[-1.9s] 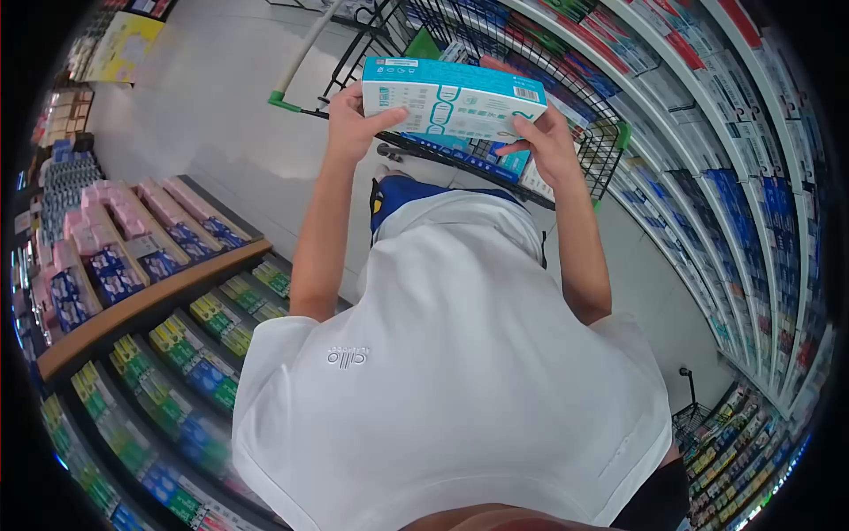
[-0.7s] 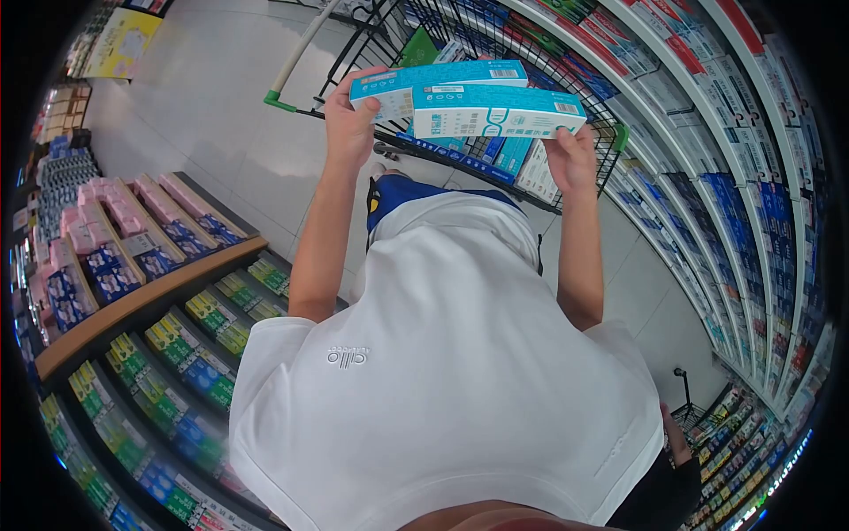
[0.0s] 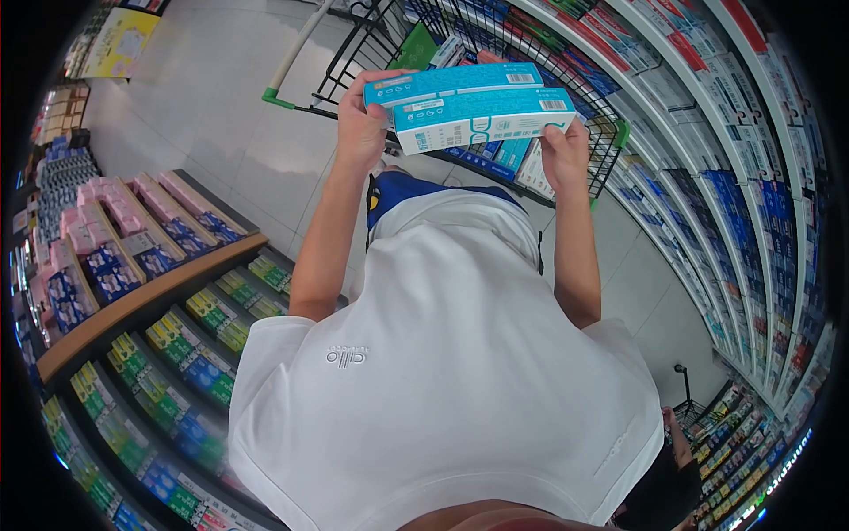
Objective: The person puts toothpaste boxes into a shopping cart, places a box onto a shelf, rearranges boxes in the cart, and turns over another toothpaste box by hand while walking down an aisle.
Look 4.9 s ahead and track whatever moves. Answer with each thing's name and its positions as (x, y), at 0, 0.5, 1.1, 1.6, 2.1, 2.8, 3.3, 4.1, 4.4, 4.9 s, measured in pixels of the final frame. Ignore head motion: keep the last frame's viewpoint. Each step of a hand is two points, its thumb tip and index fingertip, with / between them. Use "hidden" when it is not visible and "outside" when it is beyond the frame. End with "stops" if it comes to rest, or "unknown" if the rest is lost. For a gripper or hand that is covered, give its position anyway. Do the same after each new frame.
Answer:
teal and white toothpaste box: (451, 80) (449, 77) (455, 78) (457, 80) (459, 80) (458, 91) (458, 97) (480, 84) stops
teal and white toothpaste box: (483, 118) (479, 112) (482, 114) (487, 113) (481, 114) (471, 131) (468, 138) (484, 122) stops
left hand: (380, 111)/(399, 75) (368, 104)/(400, 77) (375, 109)/(404, 81) (413, 153)/(406, 77) (422, 146)/(405, 77) (402, 170)/(398, 78) (392, 183)/(394, 84) (439, 143)/(387, 58) (443, 142)/(391, 56) (438, 146)/(388, 62)
right hand: (544, 128)/(541, 100) (546, 111)/(542, 90) (544, 109)/(541, 89) (547, 105)/(541, 90) (540, 112)/(543, 91) (537, 140)/(539, 89) (536, 151)/(539, 86) (551, 148)/(565, 84) (556, 152)/(573, 87) (548, 158)/(570, 90)

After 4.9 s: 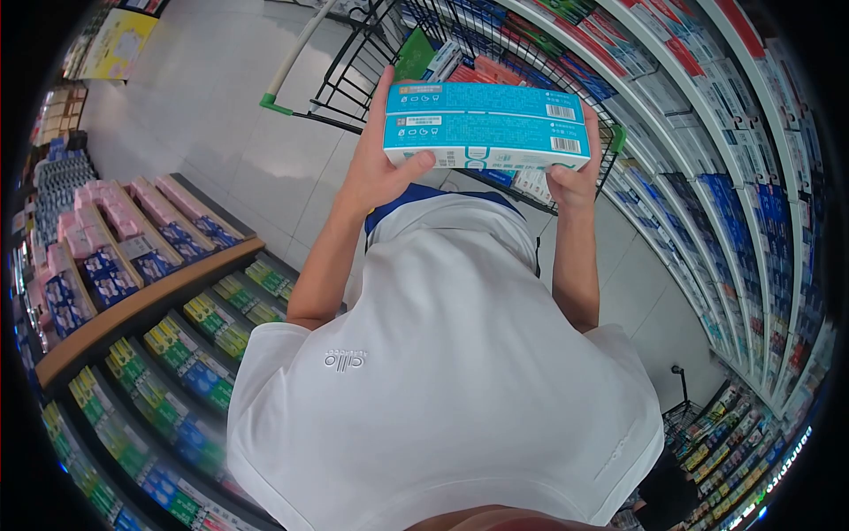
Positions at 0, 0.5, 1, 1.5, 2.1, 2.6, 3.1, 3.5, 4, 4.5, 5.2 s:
teal and white toothpaste box: (484, 98) (471, 100) (473, 101) (475, 99) (469, 96) (476, 94) (479, 92) (477, 91) (473, 93) (468, 95) (462, 98)
teal and white toothpaste box: (487, 138) (474, 141) (475, 142) (476, 139) (469, 137) (474, 136) (475, 133) (474, 133) (471, 134) (467, 135) (460, 138)
left hand: (439, 156)/(388, 71) (430, 168)/(407, 111) (430, 164)/(412, 115) (432, 163)/(414, 114) (420, 155)/(399, 111) (421, 150)/(404, 106) (419, 145)/(404, 103) (418, 143)/(403, 102) (415, 144)/(400, 104) (412, 146)/(396, 106) (405, 148)/(390, 111)
right hand: (547, 168)/(569, 99) (541, 165)/(559, 94) (543, 165)/(560, 94) (545, 166)/(564, 95) (556, 188)/(563, 89) (567, 193)/(565, 90) (572, 193)/(567, 88) (573, 187)/(565, 89) (571, 187)/(562, 91) (569, 188)/(560, 91) (570, 189)/(552, 90)

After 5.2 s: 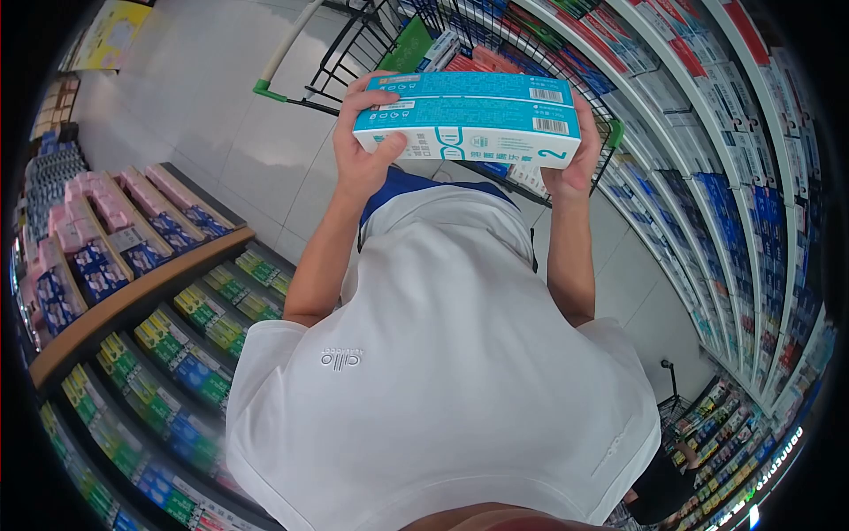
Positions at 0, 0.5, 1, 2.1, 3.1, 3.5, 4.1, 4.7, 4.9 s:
teal and white toothpaste box: (468, 86) (478, 87) (514, 113) (529, 122) (524, 125) (523, 127) (519, 130) (515, 136) (513, 136)
teal and white toothpaste box: (466, 127) (478, 131) (514, 165) (530, 172) (525, 175) (524, 176) (520, 179) (515, 185) (513, 185)
left hand: (408, 136)/(393, 97) (421, 144)/(399, 98) (459, 201)/(437, 132) (439, 223)/(458, 149) (436, 230)/(453, 150) (439, 229)/(452, 153) (440, 221)/(449, 152) (431, 228)/(444, 159) (427, 228)/(439, 159)

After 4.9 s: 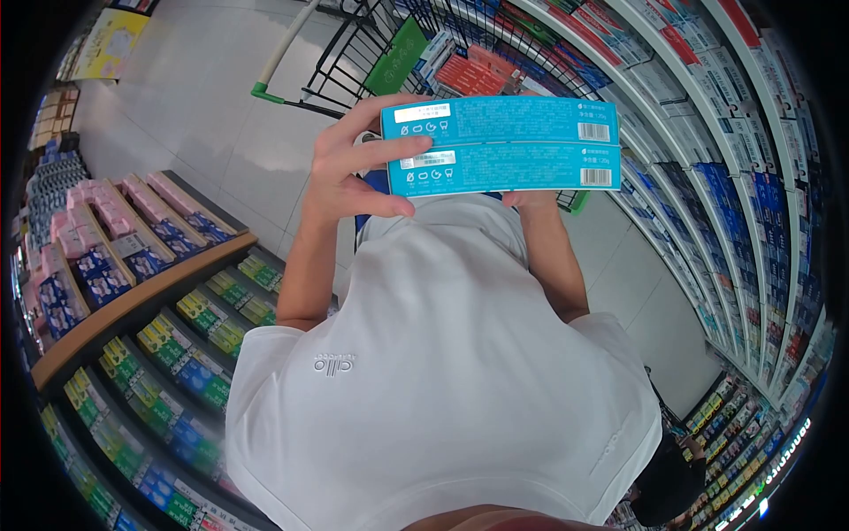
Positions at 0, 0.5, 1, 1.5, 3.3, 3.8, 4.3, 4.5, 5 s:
teal and white toothpaste box: (501, 118) (508, 129) (511, 140) (497, 143) (506, 138) (503, 128) (498, 123) (498, 121) (497, 115)
teal and white toothpaste box: (504, 167) (509, 177) (511, 187) (498, 192) (507, 183) (504, 173) (500, 169) (500, 167) (500, 161)
left hand: (420, 214)/(428, 144) (418, 229)/(433, 149) (423, 225)/(436, 155) (414, 236)/(421, 163) (412, 219)/(413, 114) (412, 212)/(405, 96) (406, 203)/(401, 88) (400, 204)/(402, 88) (398, 201)/(402, 86)

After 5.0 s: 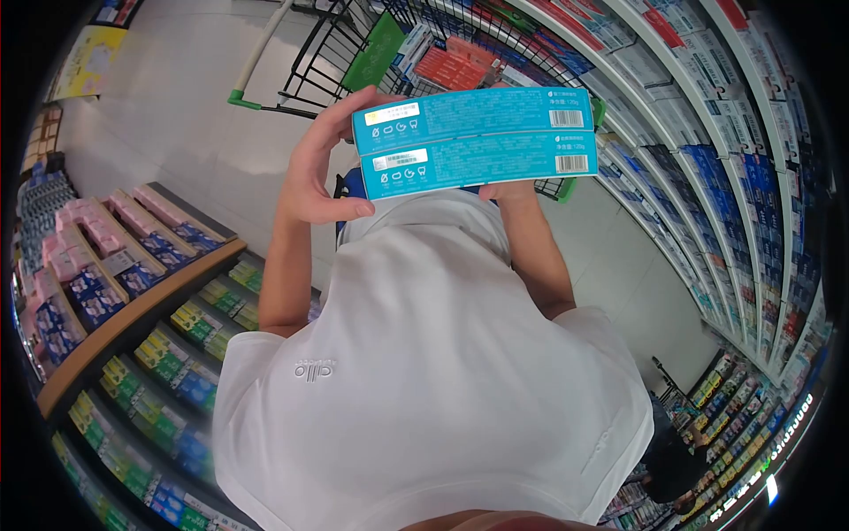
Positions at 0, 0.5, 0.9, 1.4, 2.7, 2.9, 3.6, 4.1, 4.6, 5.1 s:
teal and white toothpaste box: (474, 112) (471, 113) (484, 99) (497, 62) outside outside (296, 15) (304, 15) (337, 64) (337, 79)
teal and white toothpaste box: (479, 159) (478, 157) (488, 143) (500, 104) (351, 23) (327, 23) (282, 50) (297, 48) (329, 94) (410, 140)
left hand: (376, 208)/(372, 89) (373, 206)/(376, 94) (379, 187)/(385, 73) (390, 136)/(410, 32) (258, 19)/outside (241, 12)/outside (248, 34)/(276, 18) (251, 39)/(275, 24) (287, 80)/(302, 52) (297, 79)/(309, 61)
right hand: (475, 195)/(493, 100) (475, 200)/(479, 93) (481, 184)/(493, 78) (494, 150)/(495, 49) (331, 48)/outside (303, 49)/outside (253, 76)/(318, 1) (283, 68)/(326, 15) (364, 89)/(393, 68) (451, 148)/(469, 133)

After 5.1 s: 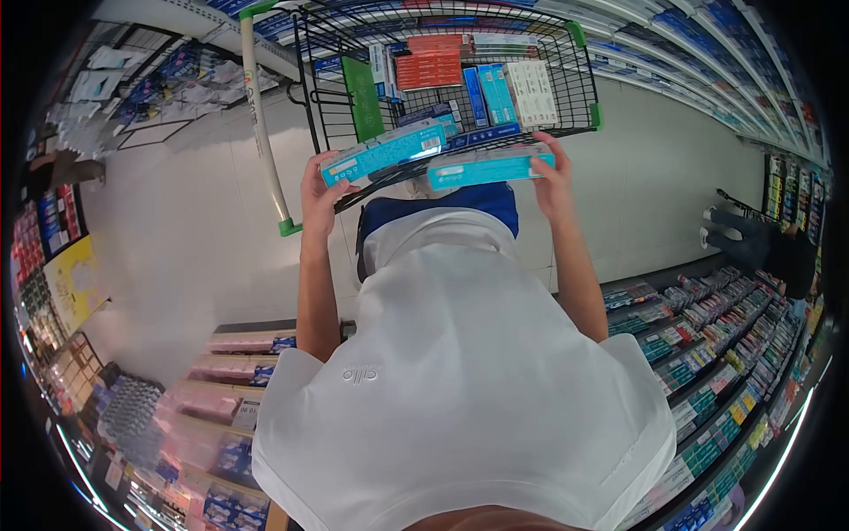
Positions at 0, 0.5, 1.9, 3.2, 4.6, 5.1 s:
teal and white toothpaste box: (385, 154) (369, 131) (429, 113) (422, 110) (426, 104) (426, 104)
teal and white toothpaste box: (491, 170) (530, 119) (486, 96) (477, 95) stops
left hand: (349, 179)/(341, 153) (338, 161)/(328, 144) (418, 126)/(419, 110) (443, 122)/(438, 100) (478, 106)/(487, 104) (470, 104)/(480, 98)
right hand: (533, 159)/(532, 135) (579, 130)/(568, 122) (479, 93)/(499, 87) (474, 91)/(488, 68) (503, 81)/(511, 76) (502, 83)/(509, 77)

